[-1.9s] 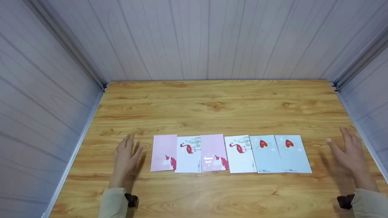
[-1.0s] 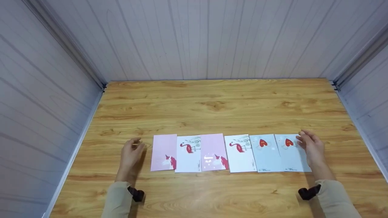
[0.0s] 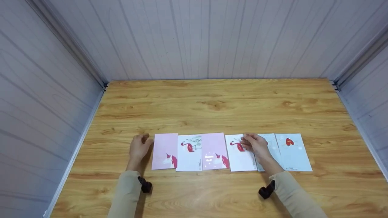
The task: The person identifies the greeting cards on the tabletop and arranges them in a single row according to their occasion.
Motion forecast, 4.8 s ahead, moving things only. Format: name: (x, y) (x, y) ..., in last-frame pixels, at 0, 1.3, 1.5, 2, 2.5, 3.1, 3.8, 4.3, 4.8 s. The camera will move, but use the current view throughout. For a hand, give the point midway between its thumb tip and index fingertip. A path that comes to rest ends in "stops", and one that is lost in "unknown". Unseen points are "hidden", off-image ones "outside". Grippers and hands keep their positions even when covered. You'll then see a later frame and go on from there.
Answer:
left hand: (148, 136) (155, 135) (155, 135) (155, 136) (156, 136) (156, 135) (155, 134) (156, 134) (155, 145)
right hand: (242, 133) (188, 138) (184, 138) (177, 137) (176, 136) (175, 136) (176, 140) (176, 140) (179, 137)

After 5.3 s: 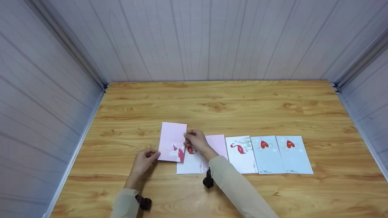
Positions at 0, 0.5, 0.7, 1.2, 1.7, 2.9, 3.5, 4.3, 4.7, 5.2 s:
pink unicorn greeting card: (172, 142) (177, 138) (177, 135) (177, 129) (178, 126) (178, 116) stops
left hand: (157, 153) (161, 152) (162, 150) (164, 143) (166, 137) (165, 126) (162, 127) (162, 126) (162, 126) (173, 124)
right hand: (183, 133) (187, 130) (187, 133) (187, 140) (189, 134) (187, 125) (183, 126) (183, 128) (186, 125) (195, 125)

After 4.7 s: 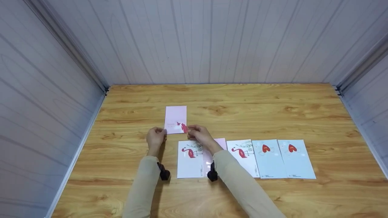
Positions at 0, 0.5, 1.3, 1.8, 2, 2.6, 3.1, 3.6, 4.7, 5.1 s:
pink unicorn greeting card: (214, 156) (214, 156) (214, 156) (214, 156) (214, 156) (214, 156) (215, 159) (215, 159) (216, 148) (217, 142)
left hand: (163, 129) (174, 128) (192, 137) (198, 141) (200, 142) (202, 142) stops
right hand: (187, 128) (196, 129) (206, 135) (212, 136) (214, 136) (222, 137) (224, 138) (223, 138) (227, 128) (229, 123)

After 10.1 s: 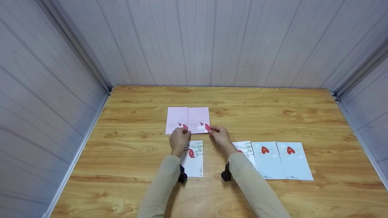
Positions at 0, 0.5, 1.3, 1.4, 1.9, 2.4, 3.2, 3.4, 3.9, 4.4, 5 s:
left hand: (187, 130) (187, 131) (185, 136) (184, 137) (180, 141) stops
right hand: (208, 128) (209, 129) (210, 135) (211, 136) (211, 139) (211, 139) (209, 140) (207, 140) (202, 142) stops

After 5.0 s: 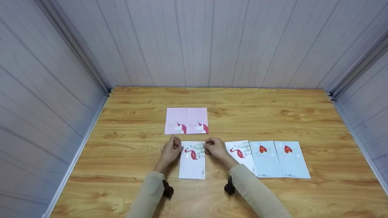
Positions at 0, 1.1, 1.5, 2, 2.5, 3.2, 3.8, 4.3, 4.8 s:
white flamingo greeting card: (193, 159) (197, 145) (199, 142) (203, 141) (204, 137) (208, 132) (212, 128) (220, 123) (220, 122)
left hand: (180, 142) (182, 146) (183, 147) (185, 148) (187, 146) (192, 141) (199, 137) (208, 133) (209, 132)
right hand: (202, 143) (210, 132) (213, 130) (216, 129) (214, 133) (215, 140) (221, 138) (230, 131) (231, 130)

